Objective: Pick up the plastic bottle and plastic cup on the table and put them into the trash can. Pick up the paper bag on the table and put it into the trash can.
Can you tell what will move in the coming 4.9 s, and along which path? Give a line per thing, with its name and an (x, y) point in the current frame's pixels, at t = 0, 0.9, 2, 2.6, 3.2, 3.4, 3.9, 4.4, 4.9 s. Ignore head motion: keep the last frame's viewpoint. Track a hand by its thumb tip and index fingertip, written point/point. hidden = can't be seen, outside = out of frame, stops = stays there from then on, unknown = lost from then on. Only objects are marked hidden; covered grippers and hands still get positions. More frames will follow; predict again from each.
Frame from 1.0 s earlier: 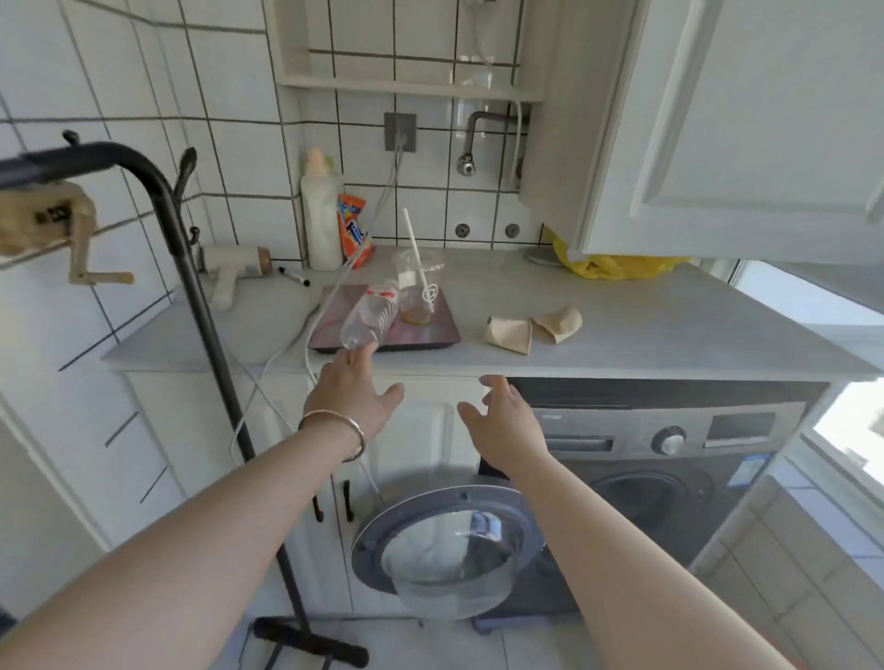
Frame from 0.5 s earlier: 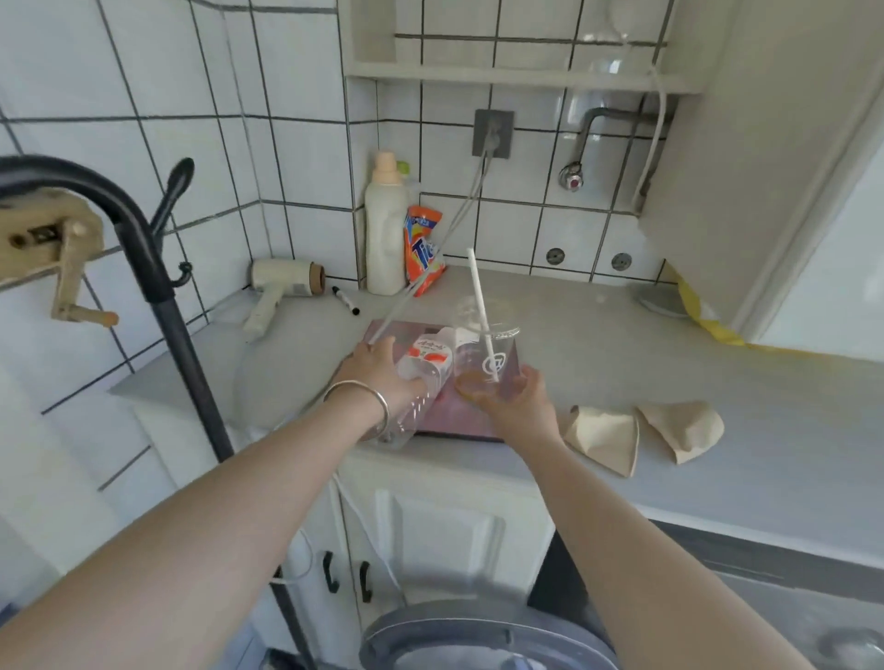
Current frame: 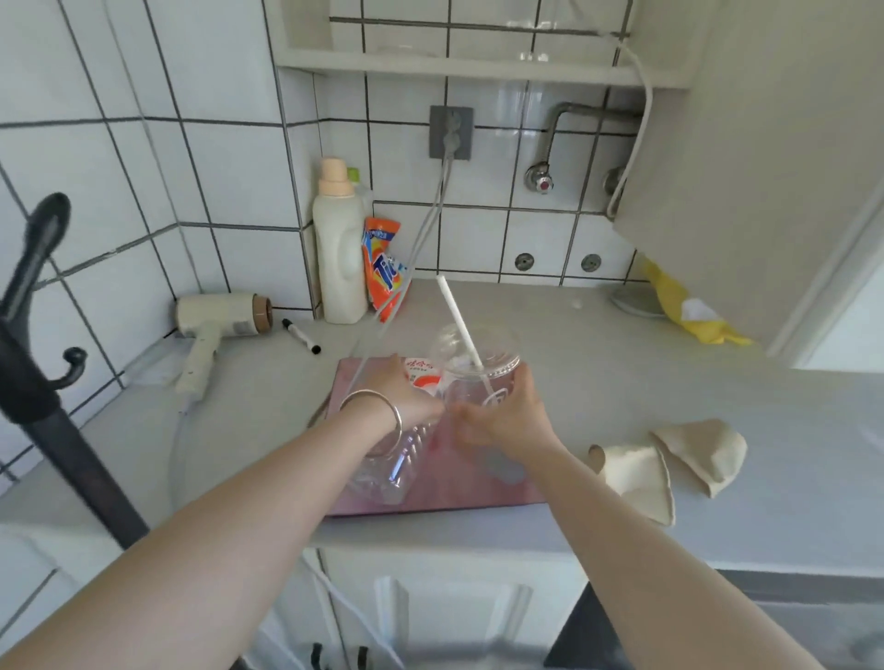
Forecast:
clear plastic bottle with red label: (403, 431) outside hidden hidden hidden hidden hidden hidden hidden

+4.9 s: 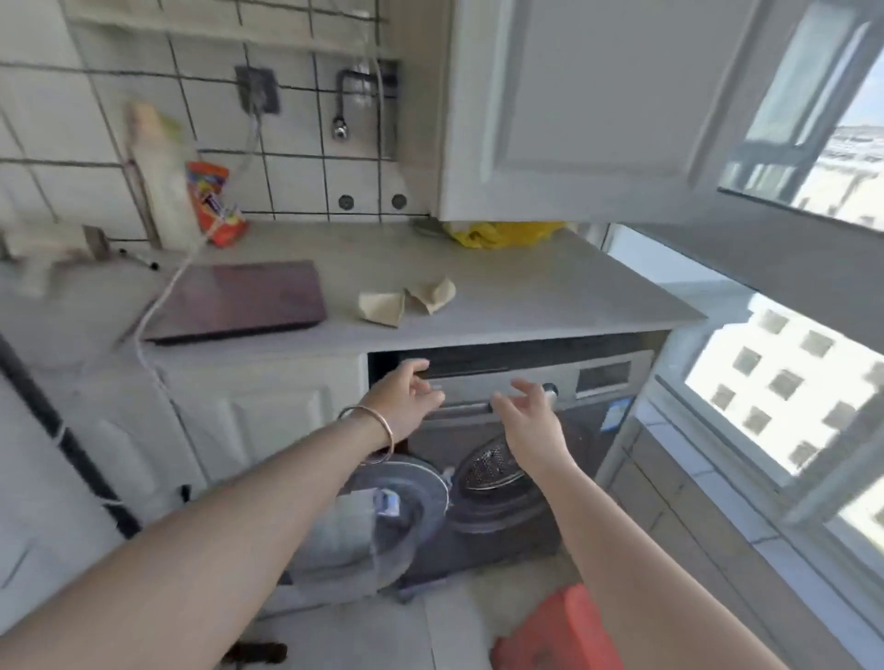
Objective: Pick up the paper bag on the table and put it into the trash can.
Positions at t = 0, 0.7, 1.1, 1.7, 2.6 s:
flat brown paper bag: (381, 308) (381, 308) (398, 298) (543, 330) outside
crumpled brown paper bag: (434, 294) (434, 294) (426, 293) (586, 367) outside
left hand: (442, 391)/(430, 363) (404, 317)/(386, 282) (401, 313)/(394, 288) (547, 342)/(550, 321) unknown
right hand: (496, 391)/(510, 378) (418, 303)/(437, 273) (416, 305)/(435, 277) (564, 360)/(609, 370) outside

